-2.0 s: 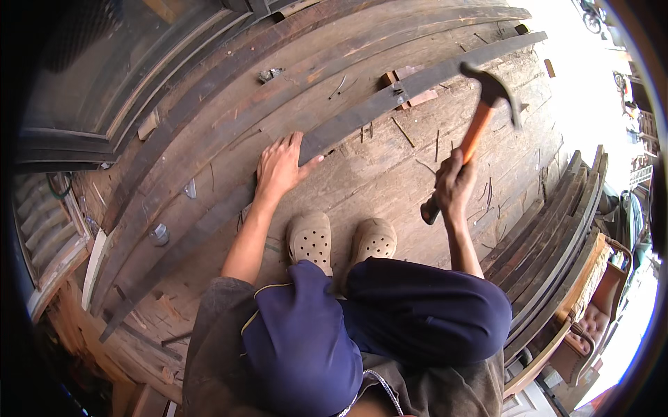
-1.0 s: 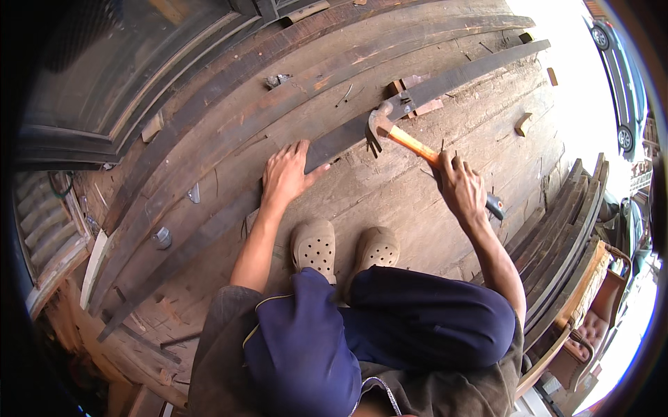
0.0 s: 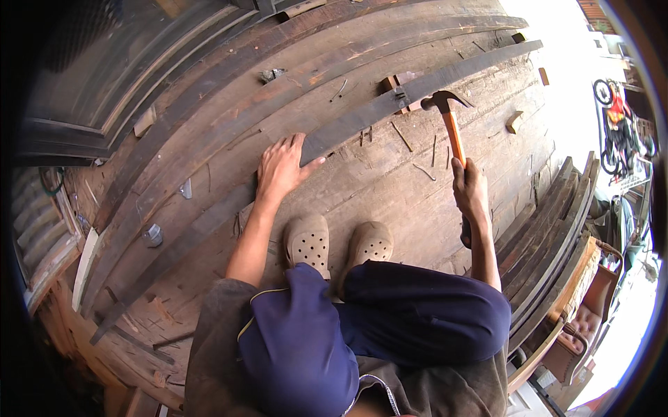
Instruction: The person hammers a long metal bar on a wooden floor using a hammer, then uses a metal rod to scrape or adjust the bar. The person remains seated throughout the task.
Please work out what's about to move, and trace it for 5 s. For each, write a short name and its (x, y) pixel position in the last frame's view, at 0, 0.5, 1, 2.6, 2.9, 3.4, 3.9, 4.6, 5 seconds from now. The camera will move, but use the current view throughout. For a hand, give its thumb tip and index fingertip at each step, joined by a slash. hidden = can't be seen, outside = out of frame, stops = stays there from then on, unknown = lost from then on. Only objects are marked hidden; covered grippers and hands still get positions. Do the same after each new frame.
claw hammer with orange and black handle: (456, 146) (443, 146) (433, 146) (444, 145) (529, 128) (501, 128) (466, 121) (568, 119) (436, 142)
right hand: (457, 161)/(460, 173) (442, 159)/(445, 167) (434, 161)/(439, 169) (458, 150)/(452, 163) (524, 139)/(506, 147) (491, 148)/(481, 154) (462, 140)/(459, 146) (552, 141)/(523, 136) (434, 158)/(438, 166)

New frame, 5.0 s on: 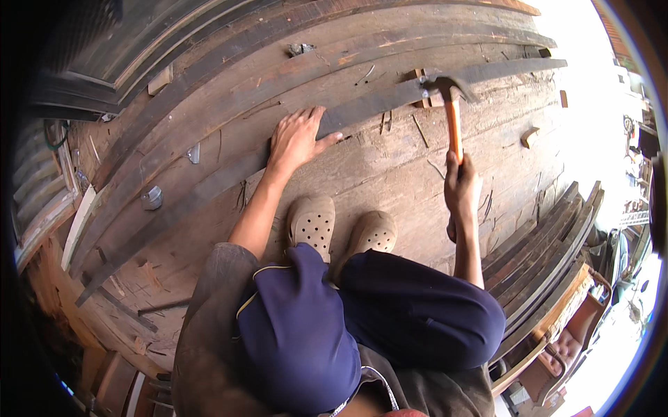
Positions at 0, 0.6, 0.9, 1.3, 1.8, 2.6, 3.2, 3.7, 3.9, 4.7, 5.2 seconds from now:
claw hammer with orange and black handle: (455, 141) (463, 137) (613, 201) (485, 112) (458, 146) (588, 147) (526, 111) (453, 145) (515, 128) (429, 208) (435, 199)
long dark plank with white paint marks: (333, 119) (330, 118) (332, 119) (329, 118) (331, 117) (329, 118) (326, 117) (332, 116) (324, 117) (334, 110) (318, 111)
left hand: (343, 139)/(318, 111) (338, 137)/(313, 110) (341, 136)/(316, 110) (338, 136)/(312, 109) (339, 131)/(315, 104) (340, 135)/(313, 109) (336, 135)/(309, 108) (339, 133)/(313, 107) (333, 134)/(306, 107) (327, 138)/(309, 98) (333, 134)/(306, 103)
right hand: (451, 156)/(453, 165) (459, 151)/(457, 156) (599, 203)/(579, 166) (479, 135)/(475, 143) (454, 157)/(454, 166) (568, 160)/(548, 154) (522, 124)/(511, 133) (449, 159)/(452, 167) (495, 146)/(490, 151) (420, 216)/(413, 221) (423, 210)/(417, 215)

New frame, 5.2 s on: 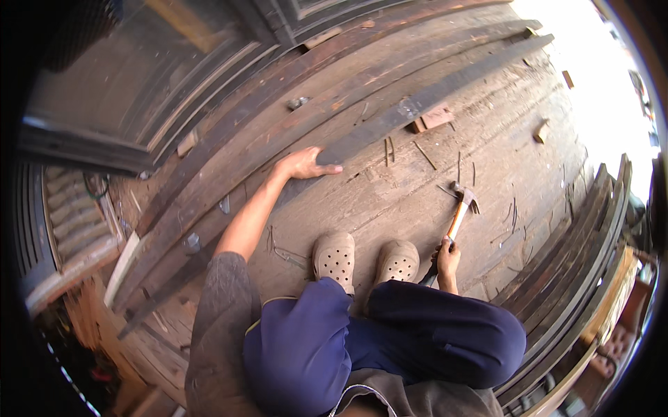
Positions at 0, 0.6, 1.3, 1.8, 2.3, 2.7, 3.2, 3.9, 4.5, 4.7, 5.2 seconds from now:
long dark plank with white paint marks: (329, 156) (364, 147) (360, 189) (342, 199) (338, 199) (338, 197) (324, 211) (325, 196) (335, 189) stops
ribbed steel rod (pry bar): (199, 336) (199, 336) (199, 336) (199, 336) (199, 336) (199, 336) (199, 336) (199, 336) (199, 336) (199, 336) (212, 325)
left hand: (342, 175)/(319, 150) (355, 177)/(332, 163) (360, 207)/(352, 169) (352, 199)/(337, 173) (349, 207)/(330, 193) (355, 219)/(331, 191) (336, 223)/(322, 202) (339, 204)/(319, 183) (350, 246)/(320, 217) (281, 289)/(269, 289) (271, 310)/(274, 318)
right hand: (446, 237)/(441, 243) (448, 237)/(448, 241) (437, 246)/(452, 243) (443, 240)/(458, 236) (447, 244)/(464, 238) (401, 191)/(401, 193) (401, 172)/(384, 169) (411, 205)/(407, 202) (416, 206)/(409, 202) (411, 200)/(406, 196) (417, 210)/(413, 208)

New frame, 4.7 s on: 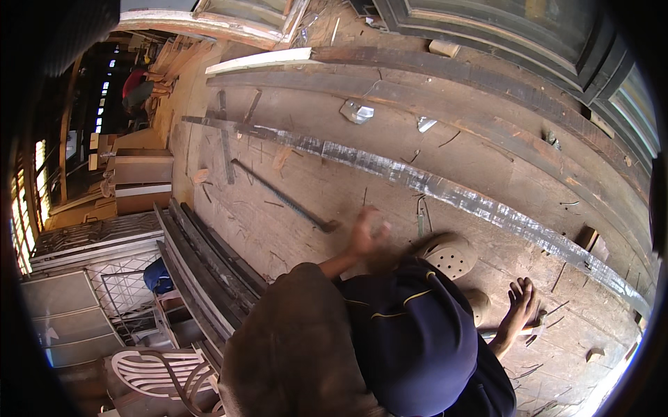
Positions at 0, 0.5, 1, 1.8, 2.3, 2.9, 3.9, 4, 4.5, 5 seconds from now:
long dark plank with white paint marks: (459, 197) (459, 197) (459, 197) (469, 194) (465, 235) (483, 247) (555, 256) (555, 256) (555, 256) (511, 235)
ribbed steel rod (pry bar): (282, 195) (293, 185) (291, 194) (285, 213) (265, 234) (262, 228) (253, 324) (303, 367) (293, 318) (307, 322)
left hand: (386, 226)/(376, 215) (344, 222)/(336, 228) (349, 243)/(336, 243) (220, 313)/(214, 307) (193, 331)/(192, 324) (199, 345)/(201, 338) (110, 338)/(125, 339) (101, 370)/(119, 366) (90, 357)/(104, 346) (127, 384)/(138, 363)
right hand: (531, 286)/(527, 277) (524, 296)/(521, 289) (523, 281)/(517, 276) (562, 233)/(537, 237) (520, 261)/(502, 296) (528, 251)/(515, 291) (402, 346)/(410, 344) (414, 336)/(412, 339) (515, 256)/(503, 283) (521, 241)/(507, 285)

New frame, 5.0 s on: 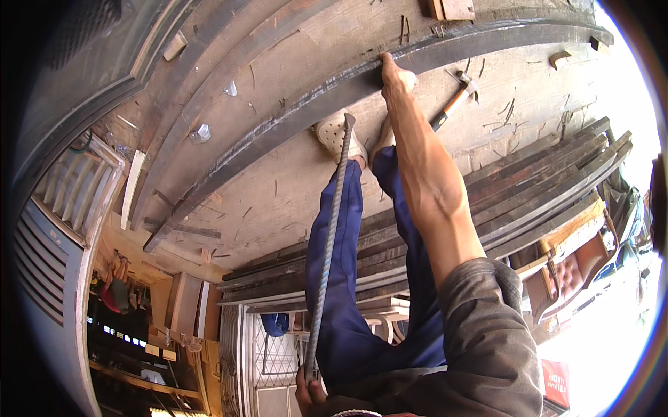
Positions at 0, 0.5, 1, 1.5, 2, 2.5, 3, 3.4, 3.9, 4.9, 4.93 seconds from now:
long dark plank with white paint marks: (350, 88) (318, 59) outside stops
ribbed steel rod (pry bar): (330, 245) (330, 242) (306, 298) outside (606, 201) hidden hidden hidden hidden hidden hidden
left hand: (310, 376)/(304, 362) (311, 375)/(304, 364) (278, 409)/(273, 390) unknown
right hand: (380, 54)/(411, 83) (356, 25)/(398, 48) (306, 283)/(308, 253) (414, 367)/(425, 323) (563, 322)/(554, 315) unknown

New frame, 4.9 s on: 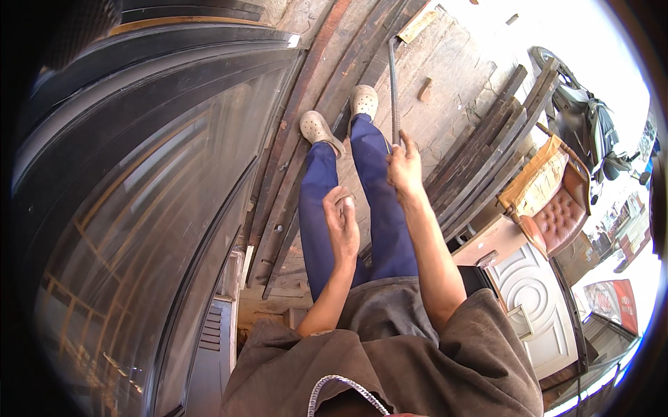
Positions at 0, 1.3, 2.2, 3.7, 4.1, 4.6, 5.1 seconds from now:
ribbed steel rod (pry bar): (395, 104) (401, 92) (434, 75) (393, 95) (367, 92) (364, 105) (396, 127)
left hand: (353, 199)/(346, 189) (388, 144)/(387, 136) (457, 107)/(452, 102) (376, 130)/(374, 125) (316, 138)/(315, 138) (315, 162)/(317, 159) (388, 188)/(386, 180)
right hand: (395, 148)/(402, 133) (392, 128)/(400, 121) (441, 104)/(441, 98) (379, 115)/(388, 107) (336, 123)/(361, 114) (335, 143)/(354, 134) (385, 166)/(393, 155)

